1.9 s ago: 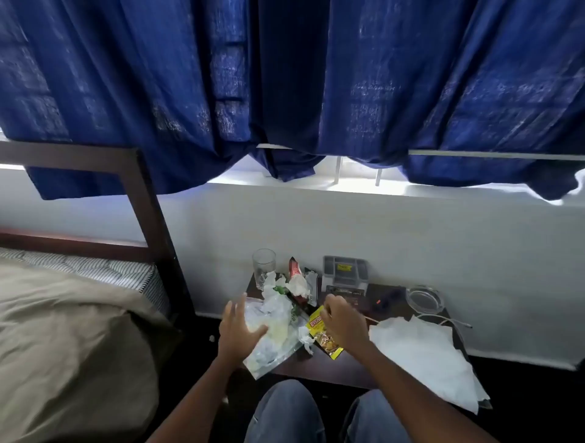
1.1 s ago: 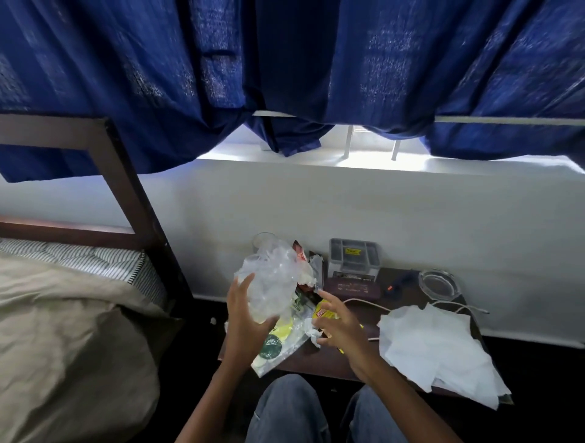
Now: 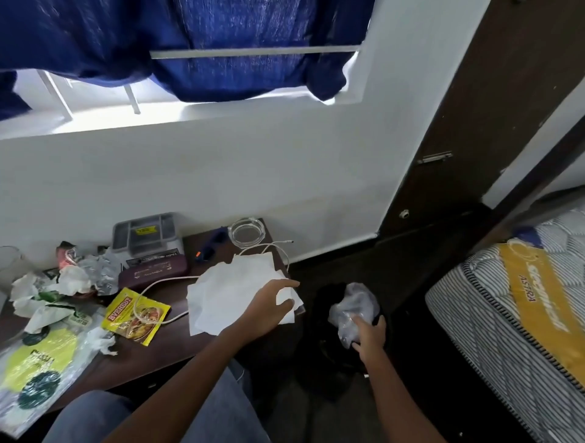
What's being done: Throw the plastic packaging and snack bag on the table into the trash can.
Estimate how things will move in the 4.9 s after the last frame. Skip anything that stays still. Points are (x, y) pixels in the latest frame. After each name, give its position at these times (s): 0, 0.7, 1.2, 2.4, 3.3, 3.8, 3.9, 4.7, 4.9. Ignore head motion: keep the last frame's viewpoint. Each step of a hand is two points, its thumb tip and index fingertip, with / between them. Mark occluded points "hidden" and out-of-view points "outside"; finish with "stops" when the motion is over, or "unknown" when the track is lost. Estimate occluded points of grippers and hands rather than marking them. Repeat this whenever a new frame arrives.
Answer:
crumpled translucent plastic bag: (354, 311) (329, 337) stops
yellow spice packet: (135, 316) (135, 316) (135, 316) (120, 304) (327, 294) hidden hidden hidden hidden
left hand: (290, 297)/(297, 280) (187, 304)/(202, 293) (47, 368)/(60, 354) (56, 355)/(68, 341) (249, 303)/(260, 298) (232, 302)/(245, 299) (210, 303)/(223, 300) outside/(18, 364) outside
right hand: (350, 314)/(374, 314) (285, 279)/(281, 275) (154, 303)/(151, 299) (126, 309)/(123, 315) (338, 306)/(338, 303) (343, 313)/(338, 312) (329, 300)/(323, 300) (118, 322)/(104, 325) (105, 343)/(102, 326)

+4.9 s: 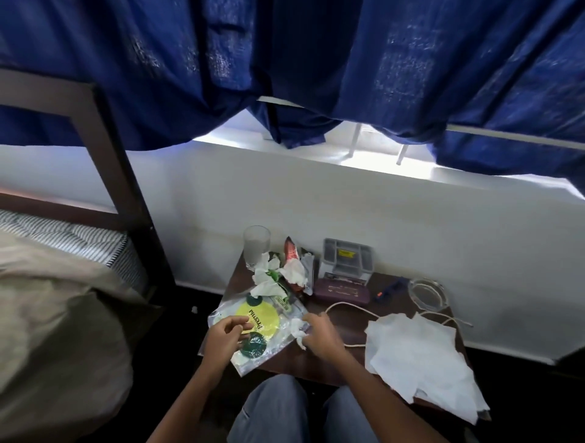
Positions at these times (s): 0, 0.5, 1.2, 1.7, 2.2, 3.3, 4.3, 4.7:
small crumpled white tissue: (298, 332) (296, 321) (279, 301) (299, 302) (425, 367) outside hidden hidden
larger crumpled white tissue: (293, 272) (293, 272) (292, 270) (348, 281) (535, 407) outside hidden hidden
left hand: (238, 328)/(249, 322) (254, 327)/(260, 314) (279, 303)/(276, 302) (298, 307)/(295, 305) (438, 372)/(434, 372) (474, 394)/(487, 400) (264, 321)/(275, 318) (248, 312)/(257, 309)
right hand: (307, 336)/(302, 319) (298, 323)/(291, 316) (298, 275)/(302, 262) (355, 295)/(356, 290) (544, 431)/(547, 431) outside (330, 296)/(326, 294) (290, 287)/(298, 273)

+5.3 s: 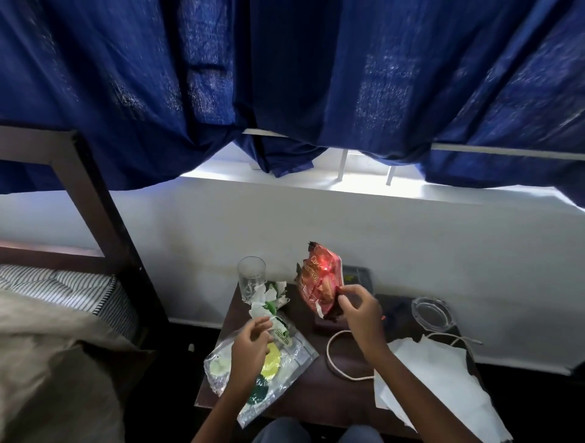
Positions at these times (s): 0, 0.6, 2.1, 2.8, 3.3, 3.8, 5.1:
red and silver snack bag: (320, 279) (379, 326) (451, 379) outside outside outside outside
left hand: (267, 334)/(273, 318) (402, 342)/(394, 319) (460, 354)/(470, 376) (491, 377)/(501, 381) (487, 365)/(500, 369) (444, 360)/(458, 361) (242, 354)/(254, 348)
right hand: (342, 297)/(337, 291) (420, 361)/(407, 351) (480, 398)/(476, 371) outside outside outside (301, 339)/(295, 336)

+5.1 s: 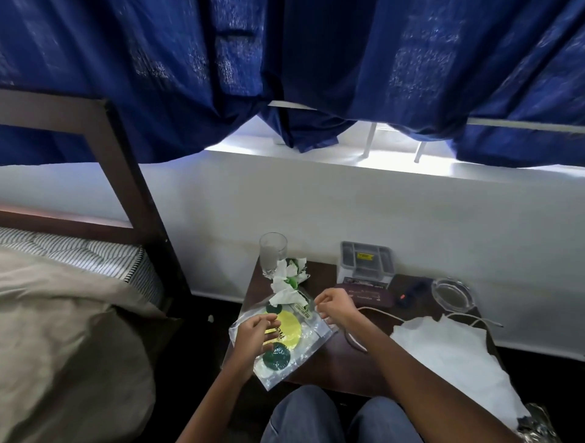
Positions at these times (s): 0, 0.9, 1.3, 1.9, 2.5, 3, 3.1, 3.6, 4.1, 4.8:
crumpled white and green wrapper: (288, 296) (323, 297) (357, 314) (305, 307) (256, 311) (282, 302) (304, 302) (470, 353) (514, 394) outside
crumpled white and green wrapper: (282, 274) (282, 274) (282, 274) (282, 274) (289, 271) (352, 282) (375, 286) outside outside outside
left hand: (266, 323)/(278, 319) (296, 300)/(299, 287) (362, 324)/(368, 309) (306, 306)/(308, 308) (253, 309)/(254, 308) (280, 302)/(282, 302) (299, 301)/(303, 301) (466, 350)/(475, 341) (512, 387)/(512, 381) outside
right hand: (322, 312)/(317, 309) (344, 296)/(339, 295) (365, 321)/(359, 313) (327, 332)/(302, 318) (299, 282)/(291, 276) (362, 290)/(363, 282) (383, 292)/(385, 273) outside outside outside

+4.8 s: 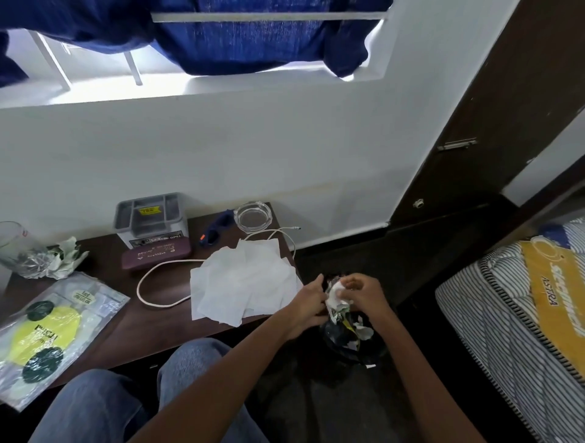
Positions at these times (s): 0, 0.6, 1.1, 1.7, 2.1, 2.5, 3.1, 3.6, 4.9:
crumpled white and green wrapper: (337, 297) (358, 329) (358, 329) (358, 329) (358, 329) (358, 329) (358, 329) (358, 329) hidden
crumpled white wrapper with green edge: (65, 258) (65, 258) (65, 258) (65, 258) (66, 252) (40, 235) (169, 260) (322, 273) (282, 412)
left hand: (331, 287)/(332, 281) (265, 272)/(279, 271) (123, 290)/(141, 276) (50, 283)/(54, 265) (58, 270)/(61, 249) (35, 258)/(41, 238) (177, 259)/(175, 247) (288, 273)/(291, 263) (126, 298)/(136, 288)
right hand: (338, 296)/(338, 287) (348, 293)/(344, 288) (208, 268)/(204, 262) (90, 276)/(78, 275) (112, 266)/(97, 266) (97, 247)/(99, 232) (187, 255)/(189, 237) (331, 273)/(332, 261) (234, 268)/(235, 265)

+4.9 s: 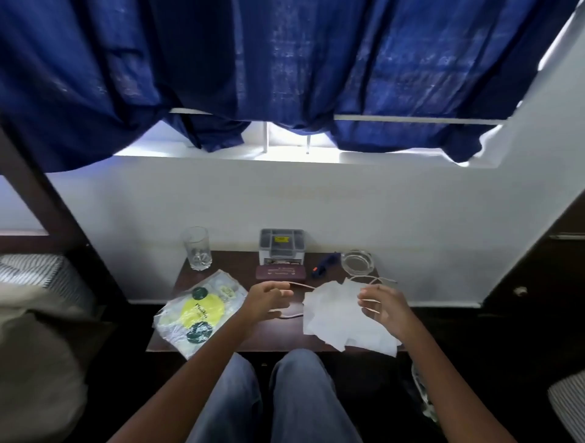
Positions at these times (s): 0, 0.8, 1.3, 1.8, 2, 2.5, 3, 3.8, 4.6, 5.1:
clear plastic package with yellow and green label: (201, 311) (202, 311) (221, 304) (246, 285) (261, 295) (289, 292) (296, 282) (316, 294) (441, 335) (444, 385)
left hand: (286, 293)/(292, 288) (189, 342)/(181, 340) (188, 318)/(185, 302) (214, 292)/(212, 274) (230, 296)/(233, 274) (252, 296)/(257, 279) (294, 318)/(304, 298) (299, 292)/(312, 284) (425, 333)/(429, 331) (417, 319)/(434, 320)
right hand: (360, 293)/(363, 290) (270, 295)/(270, 293) (288, 299)/(285, 294) (312, 284)/(309, 285) (309, 287)/(309, 282) (308, 292)/(302, 272) (300, 289)/(299, 268) (322, 291)/(319, 273) (450, 344)/(447, 335) (436, 385)/(437, 388)

